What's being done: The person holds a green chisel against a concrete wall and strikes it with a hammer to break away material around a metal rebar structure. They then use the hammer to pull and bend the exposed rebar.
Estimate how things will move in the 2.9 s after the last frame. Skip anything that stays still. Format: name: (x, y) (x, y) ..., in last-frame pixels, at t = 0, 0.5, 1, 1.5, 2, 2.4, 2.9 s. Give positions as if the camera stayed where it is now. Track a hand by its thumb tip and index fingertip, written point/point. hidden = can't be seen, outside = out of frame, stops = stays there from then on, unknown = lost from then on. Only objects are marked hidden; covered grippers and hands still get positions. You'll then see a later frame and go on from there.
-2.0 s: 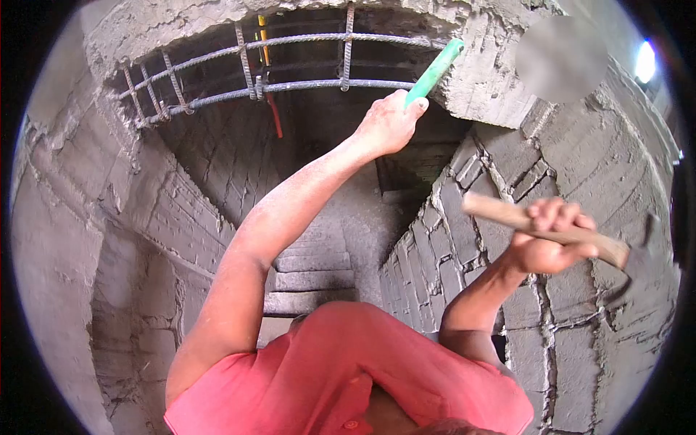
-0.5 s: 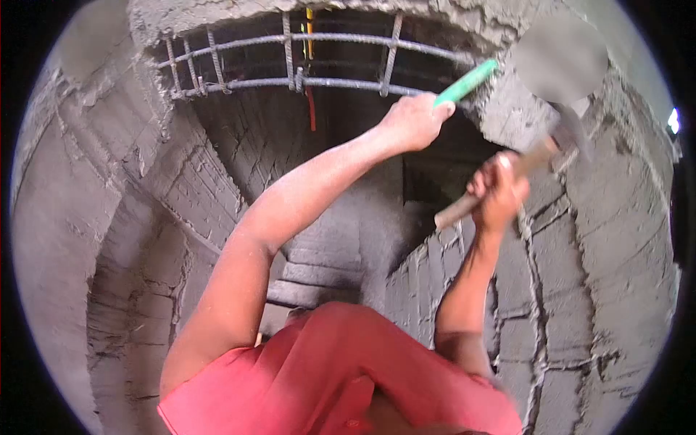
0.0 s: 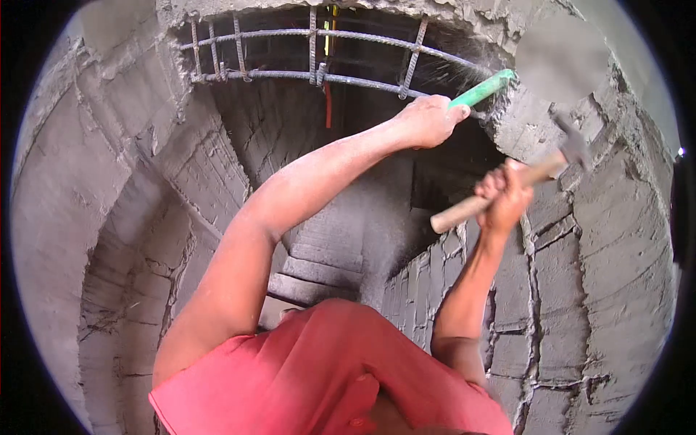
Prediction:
green-handled chisel: (481, 91) (481, 90) (481, 89) (479, 120) (422, 273) (391, 282) (481, 155)
claw hammer with wooden handle: (517, 182) (507, 168) (496, 162) (593, 285) (478, 291) (435, 295) (489, 268)
left hand: (464, 109)/(445, 119) (471, 105)/(449, 126) (471, 110)/(449, 132) (462, 140)/(443, 146) (398, 276)/(391, 271) (369, 284)/(361, 280) (447, 175)/(443, 174)
right hand: (514, 159)/(514, 164) (501, 154)/(503, 163) (510, 157)/(506, 163) (617, 286)/(609, 283) (465, 282)/(479, 269) (428, 281)/(430, 282) (490, 261)/(496, 248)

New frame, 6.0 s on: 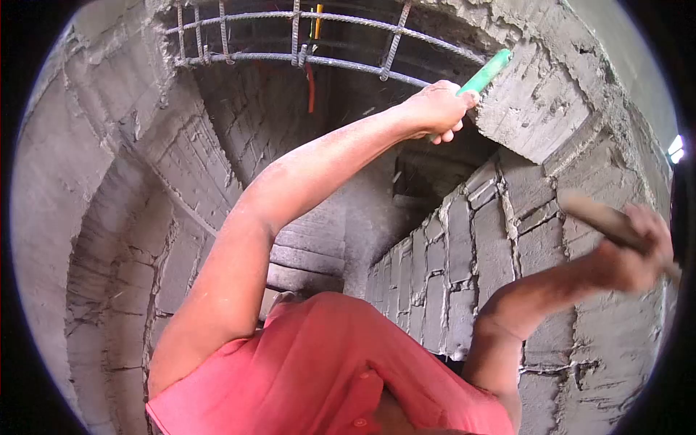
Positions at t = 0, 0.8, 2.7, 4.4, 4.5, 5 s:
green-handled chisel: (484, 75) (467, 80) (468, 74) (463, 77) (465, 78) (483, 89)
claw hammer with wooden handle: (639, 241) (517, 296) (495, 129) (484, 135) (510, 141) (502, 284)
left hand: (477, 94)/(458, 117) (456, 97)/(443, 99) (463, 92)/(453, 113) (457, 104)/(446, 118) (457, 107)/(445, 116) (492, 120)/(481, 118)
right hand: (650, 205)/(642, 209) (521, 277)/(516, 273) (510, 133)/(506, 143) (466, 127)/(469, 137) (484, 131)/(488, 144) (481, 264)/(484, 266)

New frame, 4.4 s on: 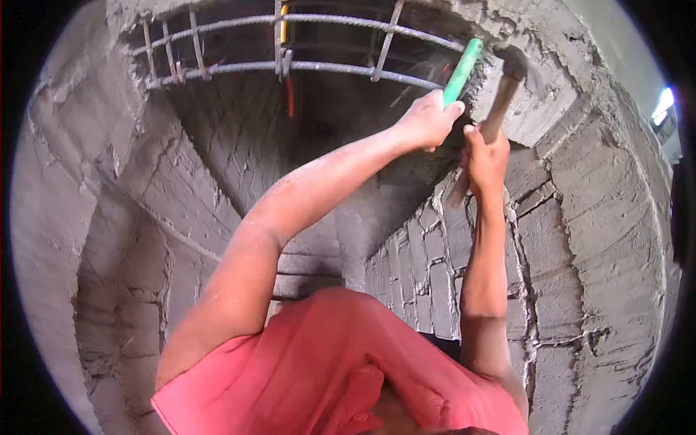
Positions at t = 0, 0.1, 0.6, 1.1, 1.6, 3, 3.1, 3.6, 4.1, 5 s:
green-handled chisel: (461, 74) (461, 74) (478, 83) (468, 84) (457, 83) (449, 71) (448, 72) (410, 81) (468, 75) (455, 65)
claw hammer with wooden handle: (487, 133) (518, 141) (518, 276) (536, 205) (536, 159) (507, 138) (515, 141) (504, 173) (540, 194) (533, 138)
left hand: (457, 103)/(447, 117) (455, 104)/(443, 113) (489, 114)/(477, 112) (465, 115)/(454, 132) (455, 118)/(428, 119) (443, 103)/(422, 112) (444, 104)/(423, 113) (413, 120)/(394, 117) (463, 106)/(447, 112) (446, 92)/(435, 103)
right hand: (470, 127)/(473, 136) (492, 133)/(495, 144) (497, 260)/(499, 260) (542, 196)/(537, 194) (548, 142)/(543, 143) (505, 125)/(501, 125) (515, 124)/(511, 125) (497, 160)/(495, 160) (551, 198)/(538, 169) (546, 126)/(524, 118)

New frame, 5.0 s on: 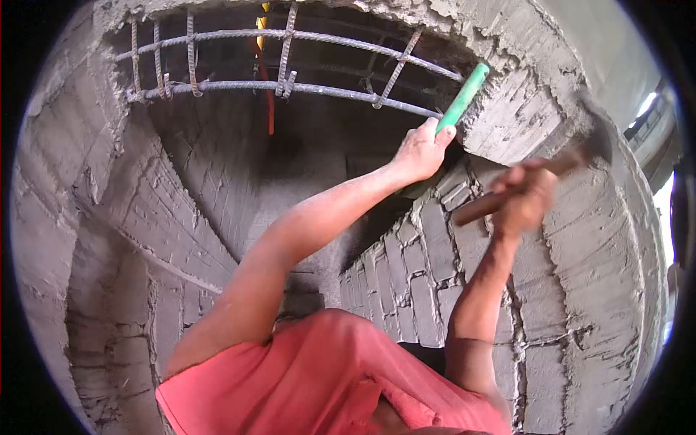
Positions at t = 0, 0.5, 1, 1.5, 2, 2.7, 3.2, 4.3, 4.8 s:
green-handled chisel: (461, 100) (460, 99) (456, 99) (450, 100) (450, 108) (480, 120) (483, 119) stops
claw hammer with wooden handle: (535, 179) (514, 178) (492, 171) (496, 187) (523, 264) (558, 254) (517, 182) (531, 176) (525, 184)
left hand: (452, 127)/(438, 134) (451, 125)/(435, 132) (448, 127)/(431, 133) (444, 122)/(426, 130) (446, 128)/(446, 154) (473, 144)/(452, 149) (479, 142)/(462, 152) (476, 140)/(464, 144) (475, 141)/(461, 146)
right hand: (548, 170)/(527, 160) (521, 168)/(502, 167) (498, 164)/(479, 167) (506, 175)/(482, 181) (533, 274)/(512, 249) (563, 276)/(550, 232) (523, 171)/(504, 178) (533, 175)/(518, 173) (523, 174)/(512, 179)

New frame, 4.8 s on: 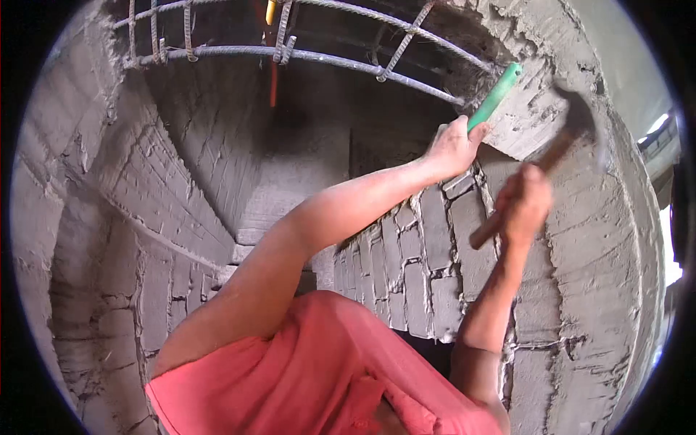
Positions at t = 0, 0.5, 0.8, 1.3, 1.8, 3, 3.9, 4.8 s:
green-handled chisel: (493, 98) (494, 98) (495, 97) (489, 100) (491, 114) (482, 106) (492, 100) (496, 102)
claw hammer with wooden handle: (535, 176) (517, 163) (633, 281) (552, 275) (518, 291) (568, 258) (595, 239) (520, 159)
left hand: (484, 125)/(468, 129) (488, 124)/(471, 130) (488, 121)/(469, 133) (484, 128)/(468, 125) (486, 140)/(462, 139) (474, 122)/(444, 125) (483, 120)/(459, 128) (494, 119)/(473, 141)
right hand: (534, 164)/(521, 169) (525, 163)/(508, 172) (627, 338)/(634, 282) (548, 282)/(531, 250) (513, 293)/(507, 272) (563, 304)/(579, 256) (605, 283)/(610, 232) (521, 146)/(508, 152)

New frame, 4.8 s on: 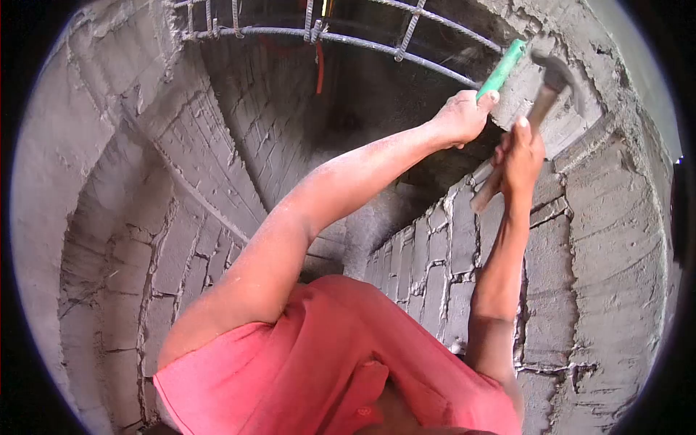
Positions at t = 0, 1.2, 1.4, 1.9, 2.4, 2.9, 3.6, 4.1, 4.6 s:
green-handled chisel: (499, 72) (499, 72) (477, 139) (505, 70) (496, 70) (494, 69) (494, 65) (495, 84) (505, 73)
claw hammer with wooden handle: (526, 128) (566, 319) (539, 295) (505, 242) (546, 167) (548, 133) (500, 106) (578, 228) (539, 128)
left hand: (496, 87)/(481, 113) (491, 108)/(478, 114) (464, 151)/(450, 143) (492, 94)/(482, 103) (480, 85)/(475, 98) (478, 84)/(476, 104) (484, 82)/(483, 96) (481, 100)/(467, 106) (491, 88)/(483, 111)
right hand: (526, 114)/(514, 121) (576, 332)/(574, 298) (522, 275)/(522, 267) (503, 245)/(489, 228) (533, 156)/(535, 128) (558, 225)/(553, 91) (507, 92)/(506, 108) (578, 330)/(615, 230) (536, 115)/(521, 127)

